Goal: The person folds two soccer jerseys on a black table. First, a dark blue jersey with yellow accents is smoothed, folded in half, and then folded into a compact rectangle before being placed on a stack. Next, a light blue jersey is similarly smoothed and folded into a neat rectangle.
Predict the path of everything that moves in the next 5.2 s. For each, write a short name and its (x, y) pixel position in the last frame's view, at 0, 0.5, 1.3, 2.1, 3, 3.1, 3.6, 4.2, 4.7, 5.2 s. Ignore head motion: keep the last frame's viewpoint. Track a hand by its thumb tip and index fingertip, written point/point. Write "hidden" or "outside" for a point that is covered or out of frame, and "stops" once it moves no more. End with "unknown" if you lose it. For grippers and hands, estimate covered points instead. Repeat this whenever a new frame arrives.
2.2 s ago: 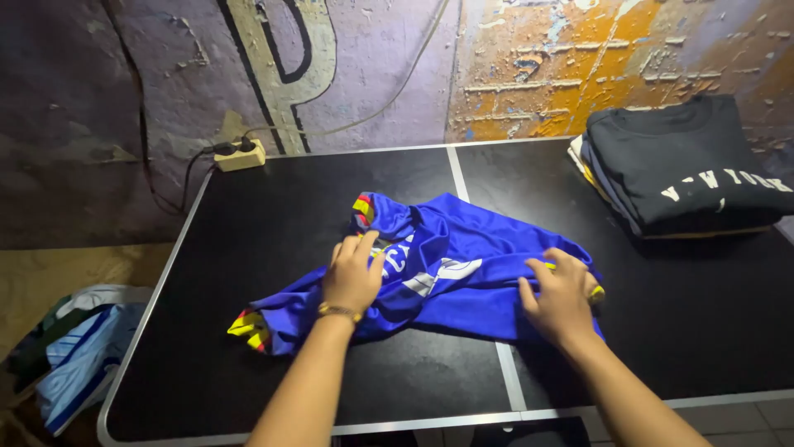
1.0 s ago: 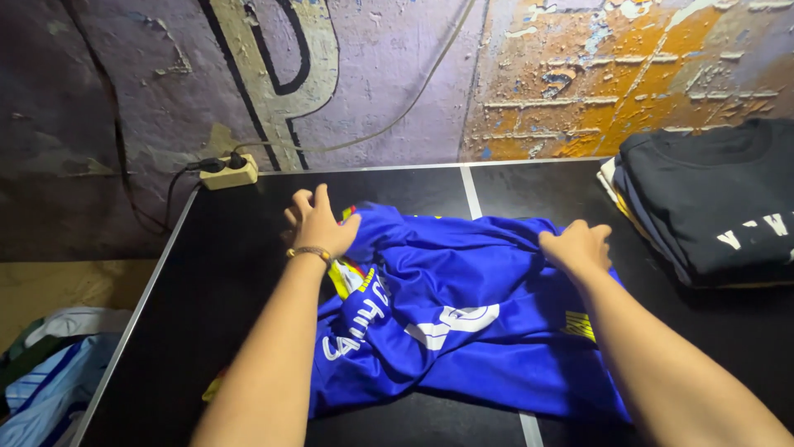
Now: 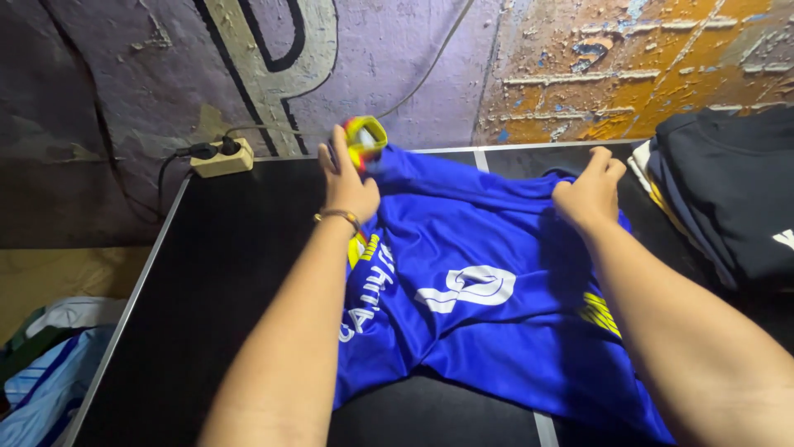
dark blue soccer jersey with yellow accents: (469, 286) (463, 307) (455, 308) (456, 314) (453, 281) (453, 284) (454, 277) (446, 305) (442, 319) (440, 309)
left hand: (366, 183)/(336, 133) (371, 276)/(356, 259) (315, 183)/(322, 191) (299, 213)/(290, 222) (374, 177)/(341, 130) (369, 184)/(338, 144) (351, 326)/(290, 283) outside (234, 398)/(227, 391) (244, 308)/(238, 319)
right hand: (573, 186)/(590, 160) (520, 236)/(528, 225) (571, 206)/(573, 194) (629, 245)/(624, 244) (568, 156)/(581, 128) (556, 178)/(565, 140) (541, 330)/(558, 288) (636, 394)/(633, 382) (686, 430)/(671, 421) (650, 428)/(633, 385)

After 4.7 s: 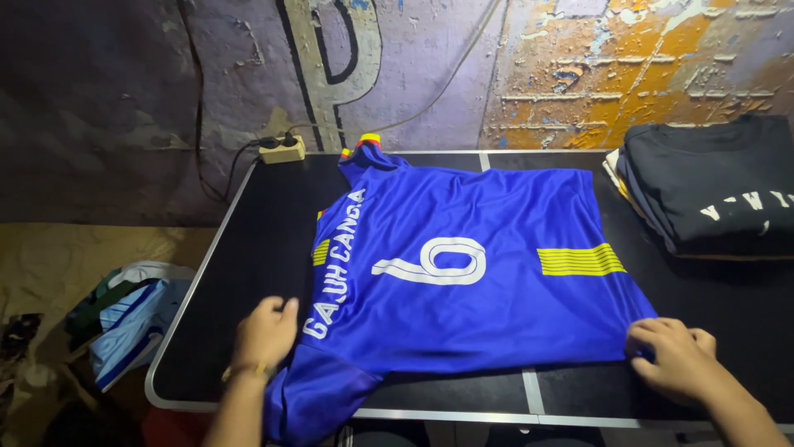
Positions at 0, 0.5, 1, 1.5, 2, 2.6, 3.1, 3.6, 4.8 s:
left hand: (293, 302)/(285, 304) (298, 250)/(292, 261) (326, 340)/(292, 354) (290, 355)/(271, 349) (366, 331)/(359, 301) (363, 337)/(355, 316) (407, 359)/(393, 310) (387, 304)/(388, 285) (416, 268)/(401, 246)
right hand: (638, 361)/(628, 358) (609, 359)/(598, 329) (648, 341)/(658, 351) (650, 310)/(651, 309) (583, 374)/(570, 335) (601, 367)/(604, 343) (607, 355)/(595, 331) (591, 342)/(585, 327) (511, 284)/(512, 255)

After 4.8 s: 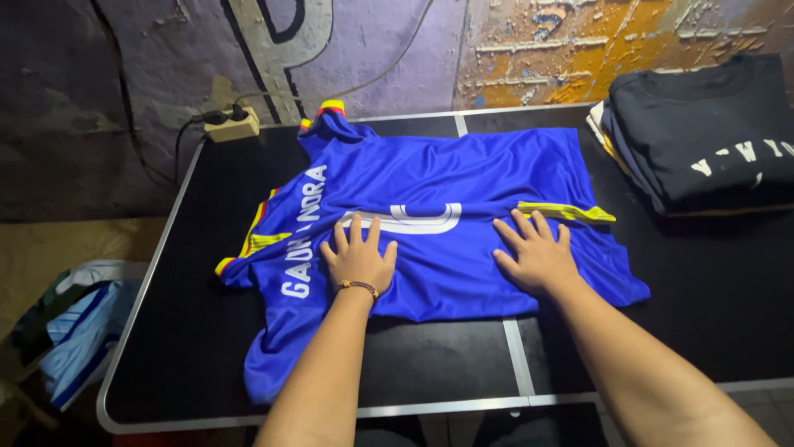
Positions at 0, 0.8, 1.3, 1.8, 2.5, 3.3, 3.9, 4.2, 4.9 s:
left hand: (394, 245)/(376, 221) (405, 274)/(381, 244) (385, 346)/(372, 316) (365, 314)/(361, 314) (368, 319)/(360, 312) (552, 276)/(561, 257) (573, 240)/(582, 214) (559, 197)/(549, 184) (550, 156)/(537, 142)
right hand: (496, 253)/(496, 222) (497, 281)/(504, 247) (589, 303)/(592, 290) (612, 305)/(596, 276) (601, 297)/(600, 299) (609, 313)/(608, 307) (611, 302)/(609, 292) (635, 304)/(628, 303) (668, 317)/(652, 324)

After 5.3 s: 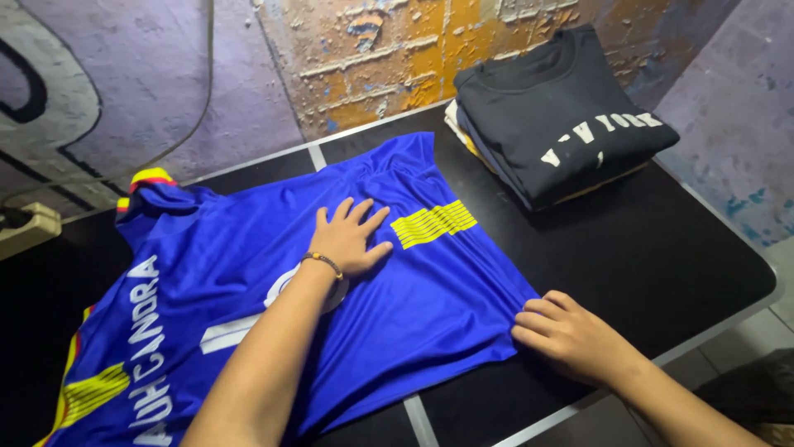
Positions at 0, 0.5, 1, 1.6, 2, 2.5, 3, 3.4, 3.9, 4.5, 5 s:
dark blue soccer jersey with yellow accents: (288, 298) (290, 303) (280, 304) (280, 312) (285, 310) (289, 307) (263, 312) (271, 306) (272, 307) (259, 311) (270, 312)
left hand: (392, 246)/(389, 210) (353, 248)/(346, 217) (250, 340)/(236, 300) (153, 330)/(143, 317) (84, 321)/(78, 328) outside outside outside (70, 418)/(72, 436) (73, 414)/(56, 396) outside
right hand: (534, 333)/(519, 336) (556, 343)/(524, 334) (347, 410)/(351, 395) (359, 440)/(374, 422) (302, 437)/(265, 418) (210, 344)/(171, 326) (144, 335)/(130, 292) (112, 336)/(101, 304) (154, 297)/(140, 267) (199, 286)/(179, 248) (466, 317)/(461, 272)

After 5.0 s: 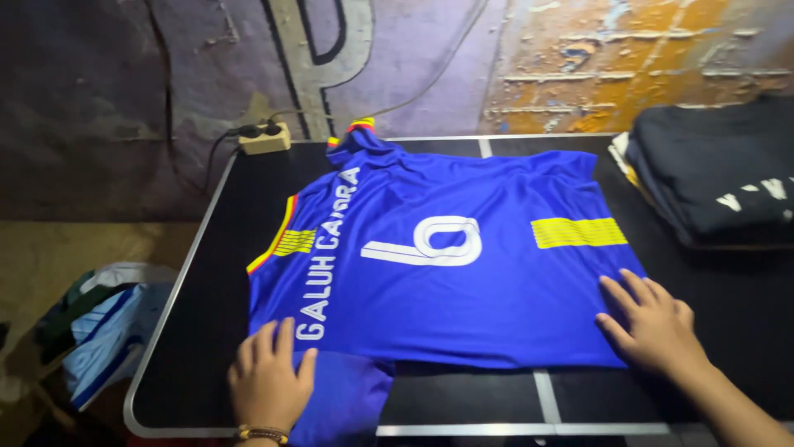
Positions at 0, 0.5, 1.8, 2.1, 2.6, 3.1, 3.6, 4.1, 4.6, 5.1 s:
dark blue soccer jersey with yellow accents: (440, 251) (442, 251) (445, 241) (448, 240) (454, 228) (450, 234) (450, 241) (451, 239) (449, 238) (439, 235)
left hand: (312, 353)/(289, 322) (256, 393)/(242, 394) (289, 290)/(275, 274) (310, 282)/(312, 247) (342, 208)/(340, 211) (319, 260)/(300, 251) (309, 283)/(295, 262) (362, 244)/(367, 236) (337, 262)/(320, 241) (341, 259)/(320, 235)
right hand: (600, 319)/(604, 279) (691, 344)/(693, 360) (654, 258)/(658, 260) (650, 256)/(652, 257) (647, 248)/(650, 250) (641, 242)/(644, 243) (633, 255)/(643, 258) (637, 256)/(646, 259) (494, 224)/(491, 219) (355, 239)/(353, 229)

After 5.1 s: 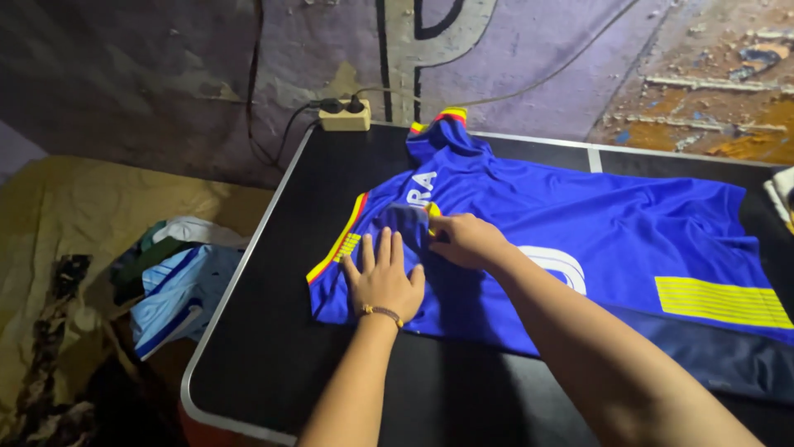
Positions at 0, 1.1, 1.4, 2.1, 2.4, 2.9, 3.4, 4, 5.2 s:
dark blue soccer jersey with yellow accents: (533, 261) (521, 251) (525, 252) (519, 250) (530, 250) (534, 254) (536, 264) (537, 269) (544, 268)
left hand: (418, 269)/(396, 236) (415, 272)/(392, 236) (415, 274)/(394, 236) (414, 270)/(393, 236) (406, 271)/(387, 241) (406, 278)/(390, 245) (414, 272)/(404, 238) (378, 330)/(379, 316) (377, 325)/(380, 318)
right hand: (432, 246)/(430, 233) (394, 210)/(402, 198) (396, 207)/(384, 197) (415, 209)/(427, 204) (453, 194)/(456, 193) (455, 238)/(453, 211) (699, 329)/(709, 300) (788, 385)/outside outside

